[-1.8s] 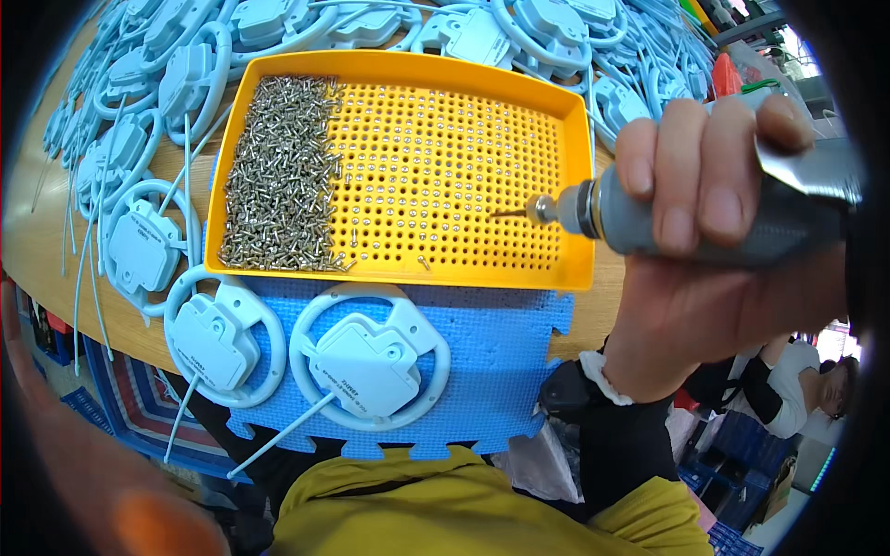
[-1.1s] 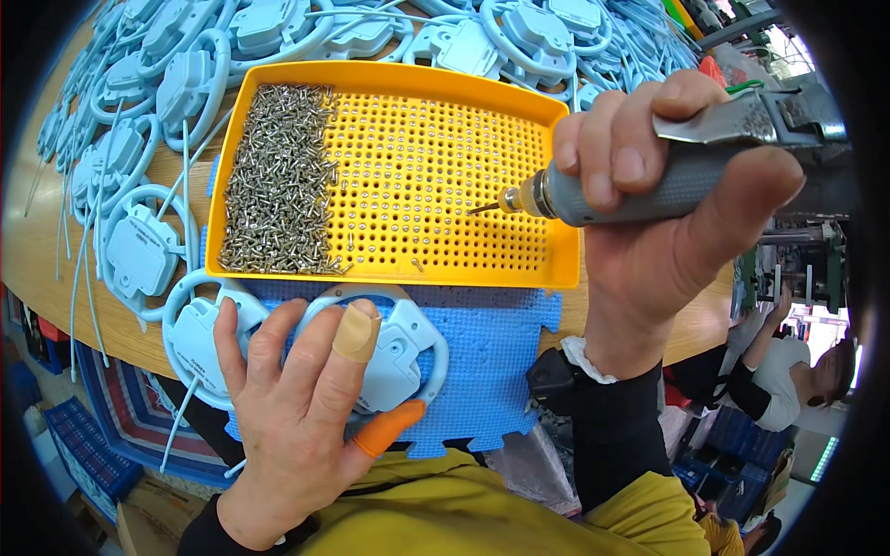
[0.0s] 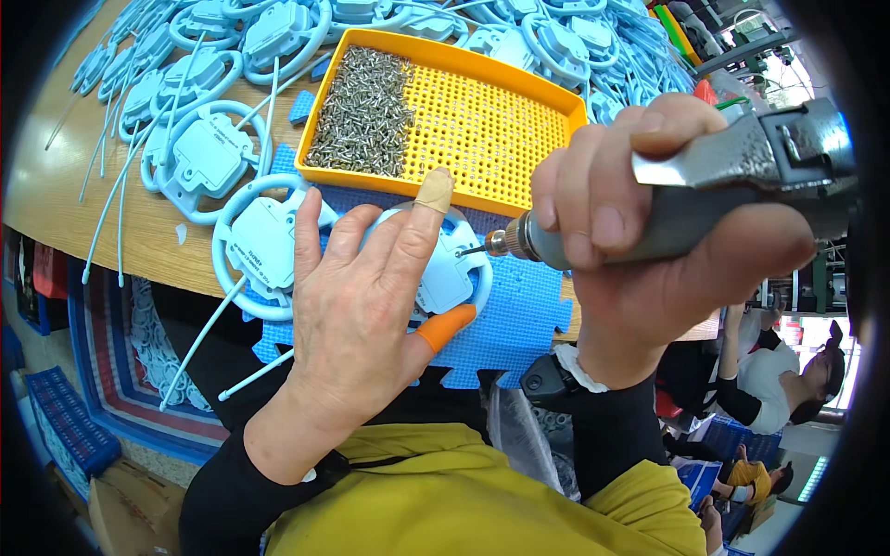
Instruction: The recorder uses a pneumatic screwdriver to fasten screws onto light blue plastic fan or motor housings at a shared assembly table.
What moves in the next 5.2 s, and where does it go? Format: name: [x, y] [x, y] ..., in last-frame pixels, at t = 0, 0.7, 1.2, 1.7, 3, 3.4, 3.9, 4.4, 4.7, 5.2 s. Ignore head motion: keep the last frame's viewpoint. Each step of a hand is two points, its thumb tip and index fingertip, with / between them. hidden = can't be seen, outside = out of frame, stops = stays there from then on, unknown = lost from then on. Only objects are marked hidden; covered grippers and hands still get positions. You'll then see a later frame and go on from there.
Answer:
grey powered screwdriver: [681, 208] [752, 186] [708, 116] [682, 105] [686, 180] [710, 119] [708, 93] [700, 93] [691, 89] [744, 203]
light blue wheel-shaped housing: [424, 267] [312, 364] hidden hidden hidden hidden hidden hidden hidden hidden
light blue wheel-shaped housing: [271, 246] [271, 246] [283, 246] [409, 256] [398, 265] [392, 269] hidden hidden hidden hidden
light blue wheel-shaped housing: [211, 157] [211, 157] [211, 157] [211, 157] [211, 157] [211, 157] [210, 159] [245, 284] [394, 273] [428, 267]
left hand: [456, 312]/[435, 178] [337, 411]/[237, 272] [313, 303]/[266, 187] [422, 321]/[428, 208] [418, 310]/[401, 163] [413, 319]/[384, 174] [179, 233]/[203, 131] [278, 363]/[257, 210] [433, 337]/[402, 232] [447, 318]/[449, 183]
right hand: [823, 326]/[631, 111] [831, 211]/[760, 104] [751, 121]/[680, 69] [715, 98]/[646, 73] [831, 265]/[574, 103] [751, 204]/[536, 103] [708, 62]/[650, 41] [703, 78]/[627, 57] [685, 68]/[621, 62] [845, 272]/[728, 101]

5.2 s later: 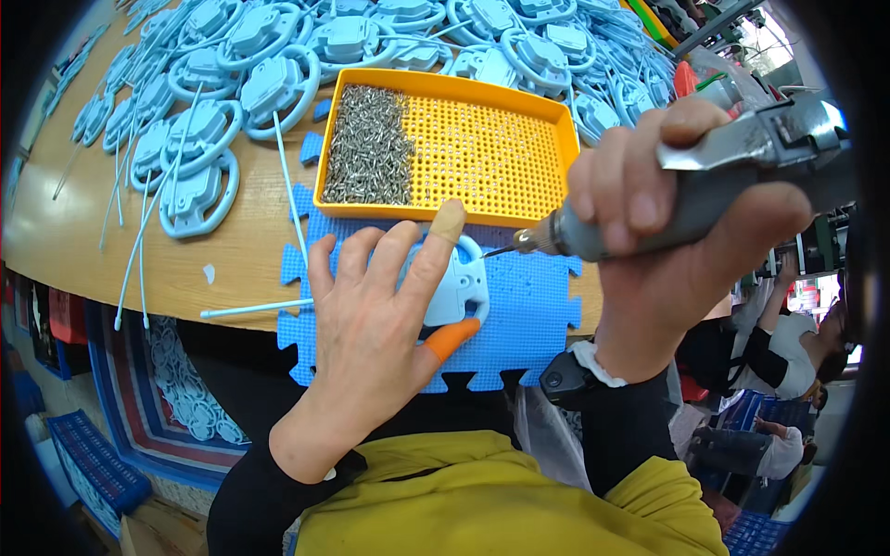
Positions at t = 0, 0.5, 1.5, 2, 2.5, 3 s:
grey powered screwdriver: [695, 192] [679, 217] [655, 90] [673, 92] [777, 132] [779, 223]
light blue wheel-shaped housing: [275, 90] [275, 90] [279, 90] [275, 87] [412, 302] [432, 314]
left hand: [462, 328]/[449, 210] [464, 323]/[443, 219] [283, 149]/[279, 48] [266, 136]/[240, 42] [375, 365]/[443, 294] [455, 301]/[458, 278]
right hand: [813, 230]/[667, 108] [745, 256]/[562, 169] [637, 68]/[603, 62] [649, 69]/[602, 63] [734, 119]/[698, 98] [829, 301]/[703, 153]

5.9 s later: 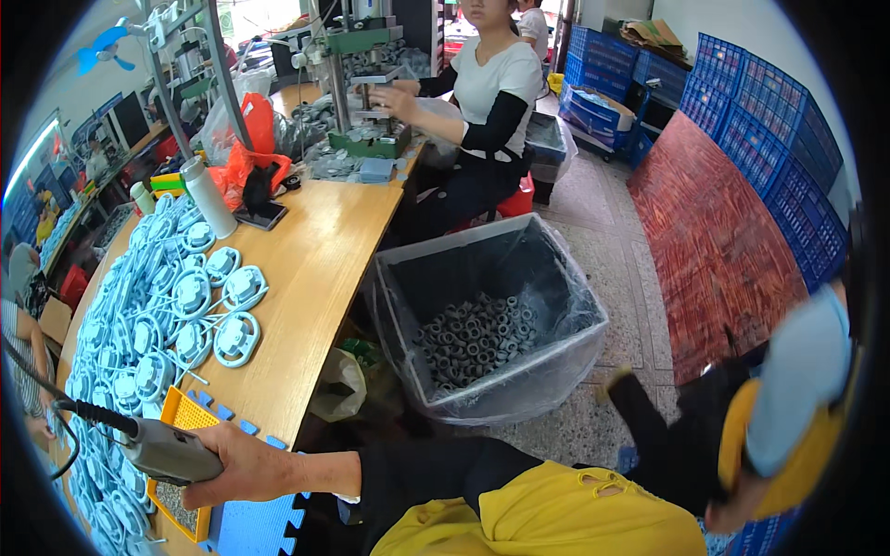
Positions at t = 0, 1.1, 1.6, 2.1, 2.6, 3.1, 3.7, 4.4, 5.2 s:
grey powered screwdriver: [174, 452] hidden hidden [130, 402] [124, 420] [131, 412] [135, 394] [127, 485] [132, 504]
light blue wheel-shaped housing: hidden outside outside outside [249, 552] [253, 521] [231, 522] [224, 515] [229, 514]

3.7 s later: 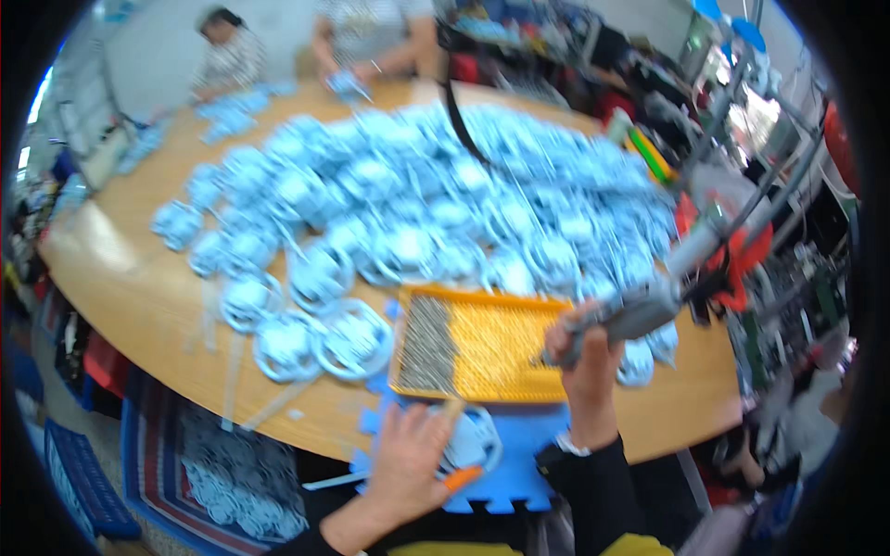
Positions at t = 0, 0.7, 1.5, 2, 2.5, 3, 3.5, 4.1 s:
grey powered screwdriver: [619, 320] [591, 409] [549, 414] [629, 399] [625, 318] [626, 311] [650, 311] [579, 395]
light blue wheel-shaped housing: [462, 442] [469, 433] [471, 438] [421, 466] hidden hidden hidden hidden
light blue wheel-shaped housing: [352, 338] [352, 338] [352, 338] [352, 338] [361, 328] [404, 437] [452, 439] [437, 432]
left hand: [480, 469]/[459, 403] [473, 457]/[457, 380] [474, 461]/[460, 384] [415, 490]/[401, 427] [337, 365]/[359, 324] [353, 419]/[354, 391] [463, 464]/[450, 408] [451, 460]/[443, 389]
right hand: [586, 327]/[579, 315] [619, 441]/[536, 372] [525, 437]/[498, 394] [640, 413]/[590, 371] [628, 319]/[595, 299] [629, 310]/[601, 296] [628, 308]/[610, 302] [597, 419]/[557, 344]

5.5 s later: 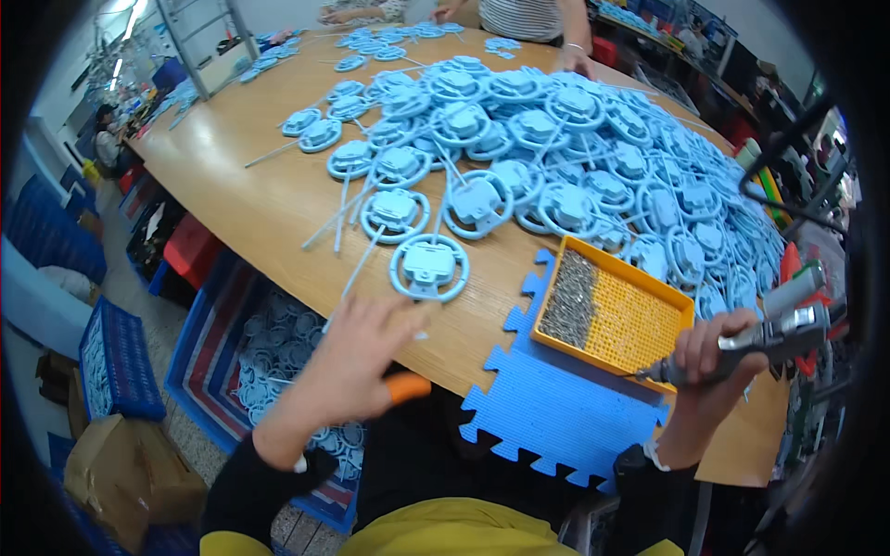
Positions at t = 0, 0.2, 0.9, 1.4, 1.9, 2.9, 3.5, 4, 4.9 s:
grey powered screwdriver: [744, 345] [743, 316] [746, 304] [743, 302] [709, 377] [762, 368] [731, 339] [740, 344] [740, 344]
light blue wheel-shaped housing: [428, 265] [415, 259] [557, 384] [564, 389] [565, 391] [365, 439] hidden hidden hidden
bunch of light blue housings: [466, 118] [466, 118] [466, 118] [466, 118] [466, 118] [466, 118] [466, 118] [466, 118] [439, 137]
left hand: [420, 377]/[429, 310] [398, 287]/[415, 234] [550, 429]/[545, 353] [543, 429]/[559, 357] [562, 422]/[579, 334] [394, 447]/[382, 380] unknown
right hand: [766, 372]/[725, 328] [762, 338]/[716, 287] [728, 300]/[713, 285] [722, 295]/[708, 284] [750, 413]/[690, 348] [732, 367]/[726, 334] [710, 351]/[729, 322] [462, 140]/[478, 67] [447, 116]/[458, 89]

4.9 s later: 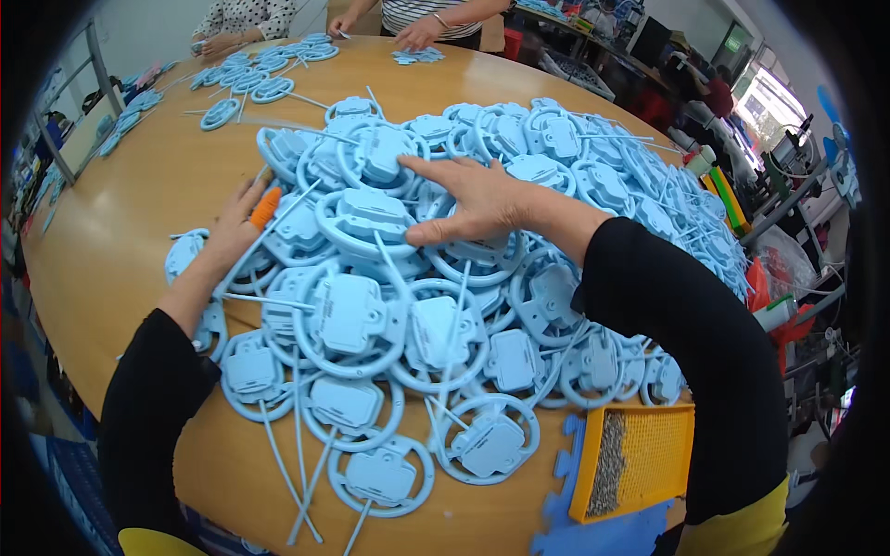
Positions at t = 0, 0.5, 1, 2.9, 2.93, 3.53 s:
grey powered screwdriver: [747, 479] [747, 479] [747, 479] [768, 445] [768, 446] [768, 432]
light blue wheel-shaped housing: [487, 438] [487, 438] [487, 438] [514, 532] [514, 529] outside
bunch of light blue housings: [375, 222] [388, 280] [386, 291] stops
left hand: [273, 206]/[266, 179] [223, 260]/[229, 238] outside [517, 553]/[525, 539] [514, 547]/[522, 529] outside
right hand: [414, 242]/[411, 167] [467, 385]/[475, 258] unknown

